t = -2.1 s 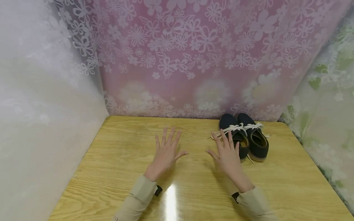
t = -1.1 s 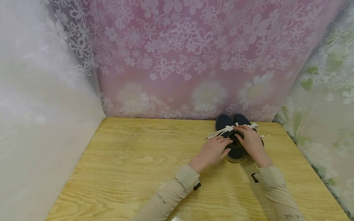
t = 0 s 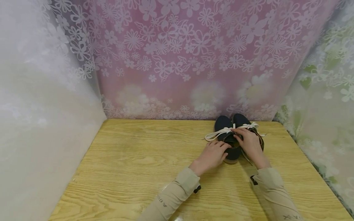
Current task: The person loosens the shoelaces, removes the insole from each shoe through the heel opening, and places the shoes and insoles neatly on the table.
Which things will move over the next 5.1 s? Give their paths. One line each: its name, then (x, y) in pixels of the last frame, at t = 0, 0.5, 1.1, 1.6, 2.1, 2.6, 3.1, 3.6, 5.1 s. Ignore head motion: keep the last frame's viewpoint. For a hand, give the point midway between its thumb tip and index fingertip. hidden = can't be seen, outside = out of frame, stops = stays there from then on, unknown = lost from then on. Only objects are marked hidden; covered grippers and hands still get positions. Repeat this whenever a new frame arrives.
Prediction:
navy sneaker with white laces: (227, 138) (226, 139) (224, 140) (222, 143) (221, 146) (220, 148) (220, 148) (217, 150) (213, 154)
left hand: (232, 150) (230, 152) (228, 153) (224, 155) (220, 157) (220, 155) (221, 153) (216, 154) (212, 157)
right hand: (236, 133) (234, 134) (233, 135) (230, 139) (228, 142) (229, 140) (230, 138) (229, 141) (225, 141)

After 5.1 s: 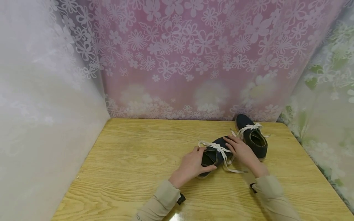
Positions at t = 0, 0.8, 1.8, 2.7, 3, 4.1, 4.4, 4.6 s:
navy sneaker with white laces: (215, 155) (212, 155) (206, 159) (202, 161) (200, 162) (195, 165) stops
left hand: (214, 157) (207, 155) (202, 157) (197, 158) (196, 159) (190, 161) stops
right hand: (228, 141) (227, 146) (222, 152) (217, 158) (215, 159) (207, 160) (203, 159) (203, 159)

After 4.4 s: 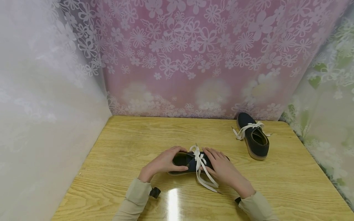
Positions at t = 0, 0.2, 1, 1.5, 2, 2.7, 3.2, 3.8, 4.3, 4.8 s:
left hand: (191, 159) (191, 158) (201, 164) (197, 159) (185, 150) (196, 157) (195, 150) (191, 143) (197, 156) (186, 140)

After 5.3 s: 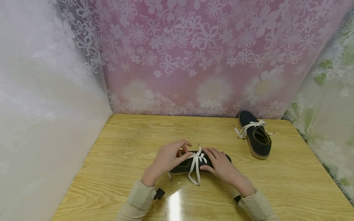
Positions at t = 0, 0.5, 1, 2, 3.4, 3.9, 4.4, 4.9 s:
left hand: (196, 150) (198, 155) (193, 150) (198, 156) (197, 148) (185, 144) (180, 137) (184, 153)

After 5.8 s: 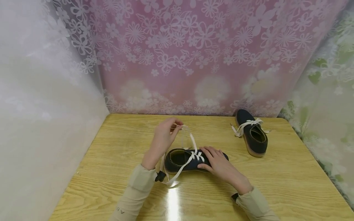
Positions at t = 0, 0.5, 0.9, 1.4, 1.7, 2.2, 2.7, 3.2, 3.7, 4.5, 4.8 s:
left hand: (186, 127) (197, 147) (196, 155) (199, 155) (199, 155) (198, 154) (200, 158) stops

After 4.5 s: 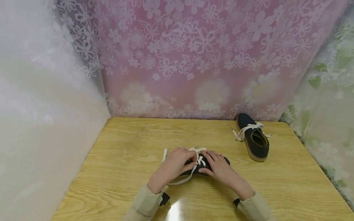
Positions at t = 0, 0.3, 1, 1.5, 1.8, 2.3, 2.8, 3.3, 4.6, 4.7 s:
left hand: (199, 163) (201, 162) (199, 164) (199, 159) (199, 155) (196, 163) (193, 164) (189, 146) (189, 139) (188, 138)

